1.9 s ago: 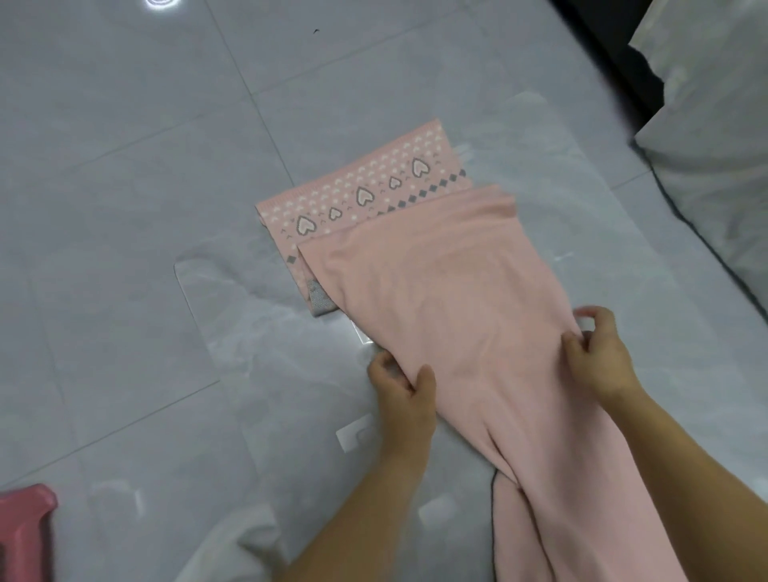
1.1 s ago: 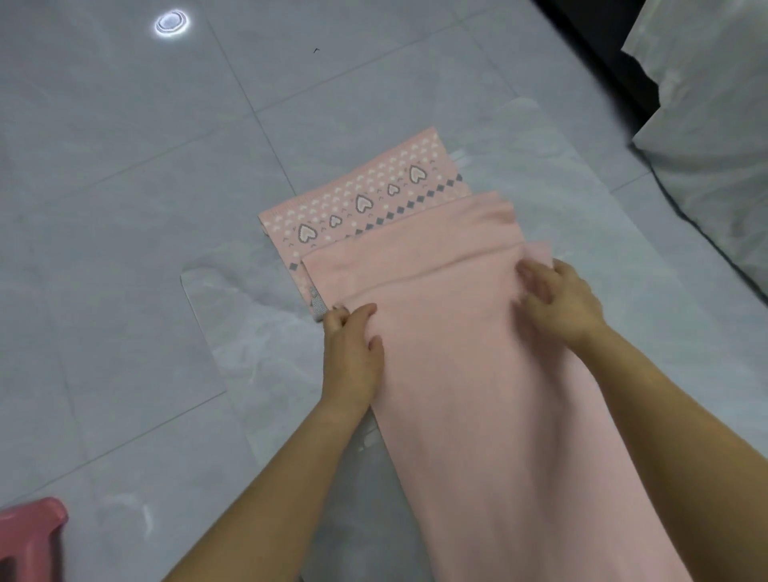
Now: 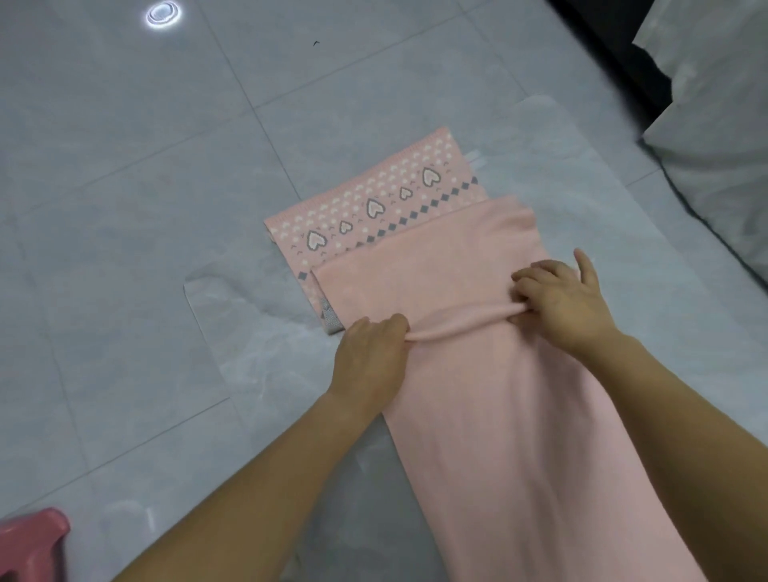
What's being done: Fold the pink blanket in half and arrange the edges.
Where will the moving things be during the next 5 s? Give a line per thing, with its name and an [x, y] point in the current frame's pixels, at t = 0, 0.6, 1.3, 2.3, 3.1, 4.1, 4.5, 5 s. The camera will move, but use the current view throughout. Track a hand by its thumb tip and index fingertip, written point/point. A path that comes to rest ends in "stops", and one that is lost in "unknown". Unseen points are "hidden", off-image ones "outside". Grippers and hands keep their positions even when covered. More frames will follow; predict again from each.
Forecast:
pink blanket with heart pattern: [480, 372] [517, 431] [542, 511] outside outside outside outside [484, 360]
left hand: [393, 341]/[394, 344] [503, 533]/[486, 516] [468, 561]/[487, 482] outside outside outside outside [292, 260]/[294, 266]
right hand: [517, 312]/[518, 294] [618, 432]/[604, 427] [554, 524]/[573, 486] outside outside outside outside [685, 139]/[667, 130]

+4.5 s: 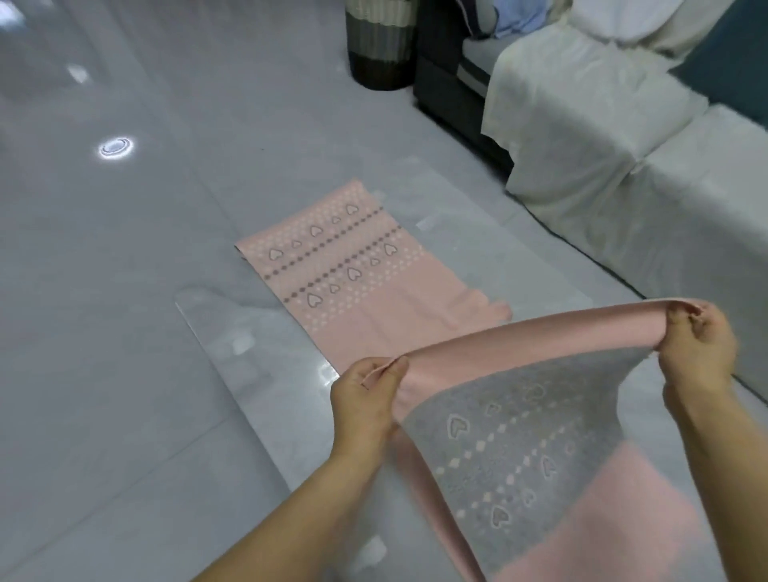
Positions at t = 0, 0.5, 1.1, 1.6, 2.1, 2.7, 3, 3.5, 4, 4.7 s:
pink blanket with heart pattern: [504, 408] [374, 260] [332, 254] [327, 259] [334, 267] [333, 261] [331, 251] [337, 267] [329, 253] [334, 256]
left hand: [403, 358]/[401, 366] [261, 224]/[262, 226] [242, 230]/[242, 233] [237, 235]/[241, 241] [267, 235]/[258, 243] [268, 223]/[262, 234] [260, 220]/[259, 209] [254, 241]/[251, 236] [259, 249]/[253, 245] [254, 245]/[245, 246]
right hand: [677, 306]/[669, 309] [451, 149]/[439, 145] [364, 173]/[361, 177] [357, 176]/[359, 180] [350, 189]/[370, 192] [348, 181]/[360, 186] [350, 169]/[351, 162] [348, 186]/[353, 183] [358, 180]/[364, 182] [350, 199]/[354, 195]

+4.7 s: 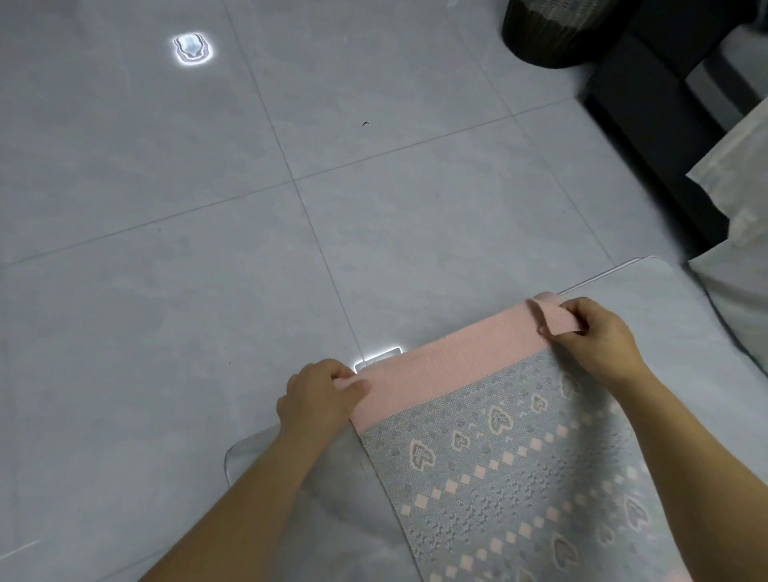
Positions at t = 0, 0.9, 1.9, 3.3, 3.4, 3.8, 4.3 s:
pink blanket with heart pattern: [510, 456] [488, 427] [574, 549] outside outside outside outside
left hand: [369, 377]/[355, 378] [315, 325]/[312, 330] [468, 464]/[444, 405] outside outside outside outside
right hand: [541, 324]/[552, 319] [570, 268]/[567, 255] [639, 461]/[664, 443] outside outside outside outside

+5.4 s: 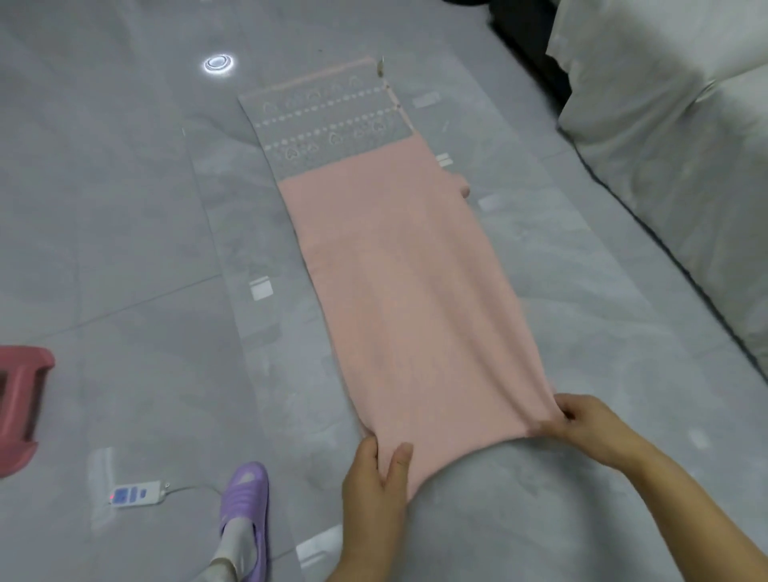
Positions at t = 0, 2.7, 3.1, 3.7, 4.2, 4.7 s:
pink blanket with heart pattern: [396, 276] hidden [436, 359] [362, 215] [360, 185] [349, 152]

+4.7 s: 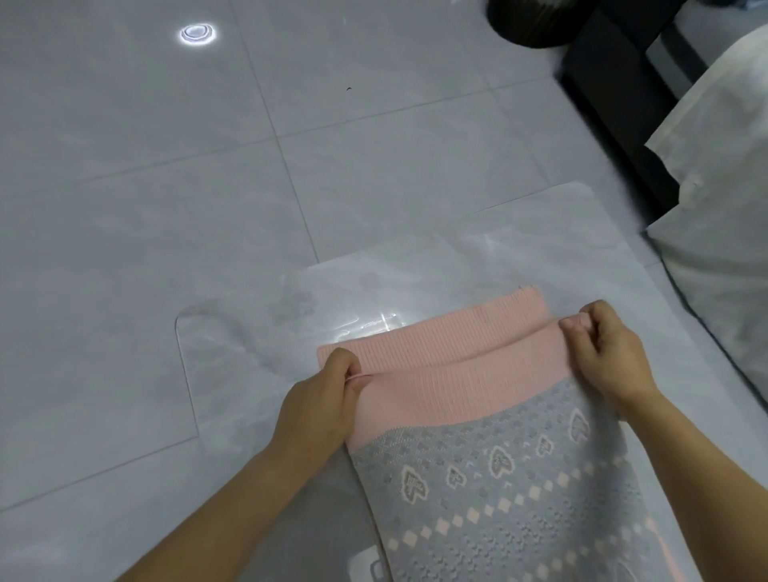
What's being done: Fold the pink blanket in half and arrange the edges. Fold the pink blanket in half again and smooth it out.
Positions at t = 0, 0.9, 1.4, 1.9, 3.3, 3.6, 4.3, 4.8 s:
pink blanket with heart pattern: [498, 468] [475, 456] [561, 578] outside outside outside outside outside
left hand: [366, 371]/[355, 377] [390, 368]/[385, 341] [449, 442]/[442, 385] outside outside outside outside outside
right hand: [564, 319]/[578, 327] [508, 304]/[541, 279] [479, 494]/[502, 452] outside outside outside outside outside

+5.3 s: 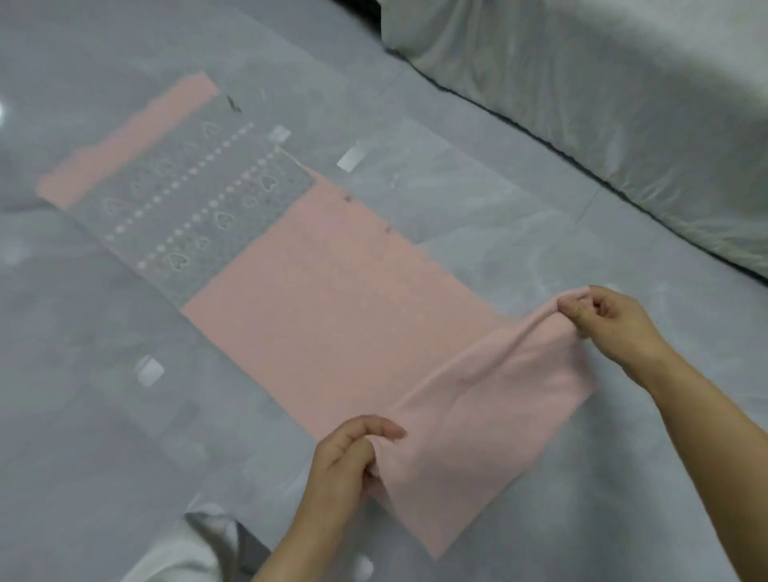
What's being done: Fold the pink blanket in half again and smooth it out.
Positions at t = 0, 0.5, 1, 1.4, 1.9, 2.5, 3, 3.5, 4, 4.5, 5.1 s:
pink blanket with heart pattern: [336, 312] [251, 250] [179, 183] [158, 165] [160, 183] [210, 206] [227, 225] [214, 229] hidden hidden [287, 283]
left hand: [384, 451]/[405, 443] [201, 280]/[190, 267] [68, 197]/[64, 187] [34, 160]/[31, 153] [46, 172]/[34, 166] [221, 253]/[210, 240] [293, 385]/[280, 320] [291, 396]/[284, 332] unknown
right hand: [561, 300]/[558, 305] [383, 176]/[389, 186] [243, 73]/[231, 71] [193, 51]/[190, 54] [176, 91]/[185, 60] [234, 182]/[243, 163] [346, 276]/[341, 238] [371, 219]/[368, 239] unknown

